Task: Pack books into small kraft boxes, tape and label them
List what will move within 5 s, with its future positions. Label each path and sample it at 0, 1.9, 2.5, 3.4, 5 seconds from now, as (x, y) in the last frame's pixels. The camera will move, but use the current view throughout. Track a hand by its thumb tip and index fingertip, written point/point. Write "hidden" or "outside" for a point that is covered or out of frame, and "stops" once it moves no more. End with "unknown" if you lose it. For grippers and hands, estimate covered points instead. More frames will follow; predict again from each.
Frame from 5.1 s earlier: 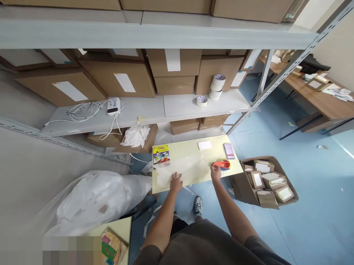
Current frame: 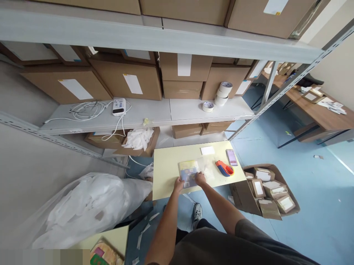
small book with yellow illustrated cover: (189, 174) (164, 162) (161, 164) (168, 170) (168, 170)
clear plastic wrapping sheet: (192, 173) (164, 164) (162, 165) (168, 170) (168, 170)
left hand: (185, 181)/(183, 178) (159, 170)/(158, 167) (163, 178)/(161, 171) outside outside
right hand: (196, 178)/(195, 176) (166, 164)/(166, 163) (177, 172)/(177, 164) (162, 240)/(150, 231) outside

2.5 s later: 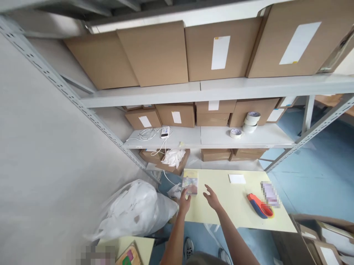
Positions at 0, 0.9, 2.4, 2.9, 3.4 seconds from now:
small book with yellow illustrated cover: (190, 183) (195, 190) stops
clear plastic wrapping sheet: (190, 184) (195, 190) stops
left hand: (190, 196)/(189, 189) outside unknown
right hand: (204, 193)/(204, 185) (185, 259)/(176, 244) outside outside unknown

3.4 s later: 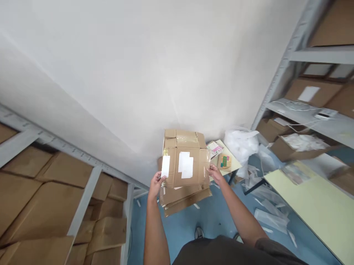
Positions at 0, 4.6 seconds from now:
small kraft box with white labels: (185, 159) outside
left hand: (166, 175)/(165, 173) (321, 171)/(319, 175)

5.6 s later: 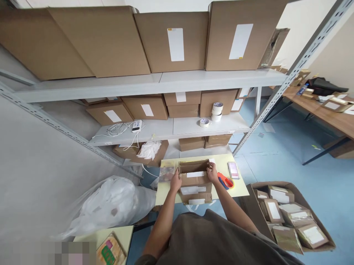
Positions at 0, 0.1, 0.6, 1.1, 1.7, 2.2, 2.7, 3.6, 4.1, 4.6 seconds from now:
small kraft box with white labels: (195, 181) (195, 181) (195, 182) (196, 187) (197, 186) stops
left hand: (182, 177)/(178, 167) (181, 176)/(178, 167) (179, 182)/(179, 172) (184, 182)/(182, 173) (192, 185)/(186, 174) (188, 176)/(184, 175) (190, 178)/(187, 176) (188, 178)/(182, 173) (187, 177)/(183, 173) unknown
right hand: (208, 168)/(208, 162) (208, 168)/(209, 162) (206, 163)/(202, 163) (203, 174)/(201, 171) (201, 185)/(200, 181) (205, 188)/(202, 186) (208, 185)/(205, 180) (207, 183)/(210, 175) (212, 181)/(215, 173) (223, 181)/(224, 181)

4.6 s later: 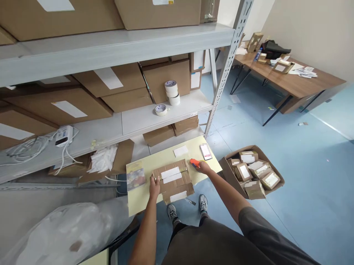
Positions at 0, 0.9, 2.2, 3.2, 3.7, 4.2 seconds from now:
orange and blue tape dispenser: (196, 164) (177, 176) (180, 174) (183, 171) (181, 172) (208, 162)
right hand: (196, 168)/(198, 168) (181, 183)/(180, 173) (179, 178)/(185, 174) (182, 174)/(188, 170) (179, 175)/(185, 168) (206, 160)/(208, 156)

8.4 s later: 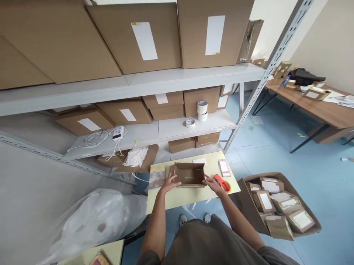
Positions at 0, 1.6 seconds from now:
left hand: (181, 182)/(178, 177) (161, 184)/(162, 178)

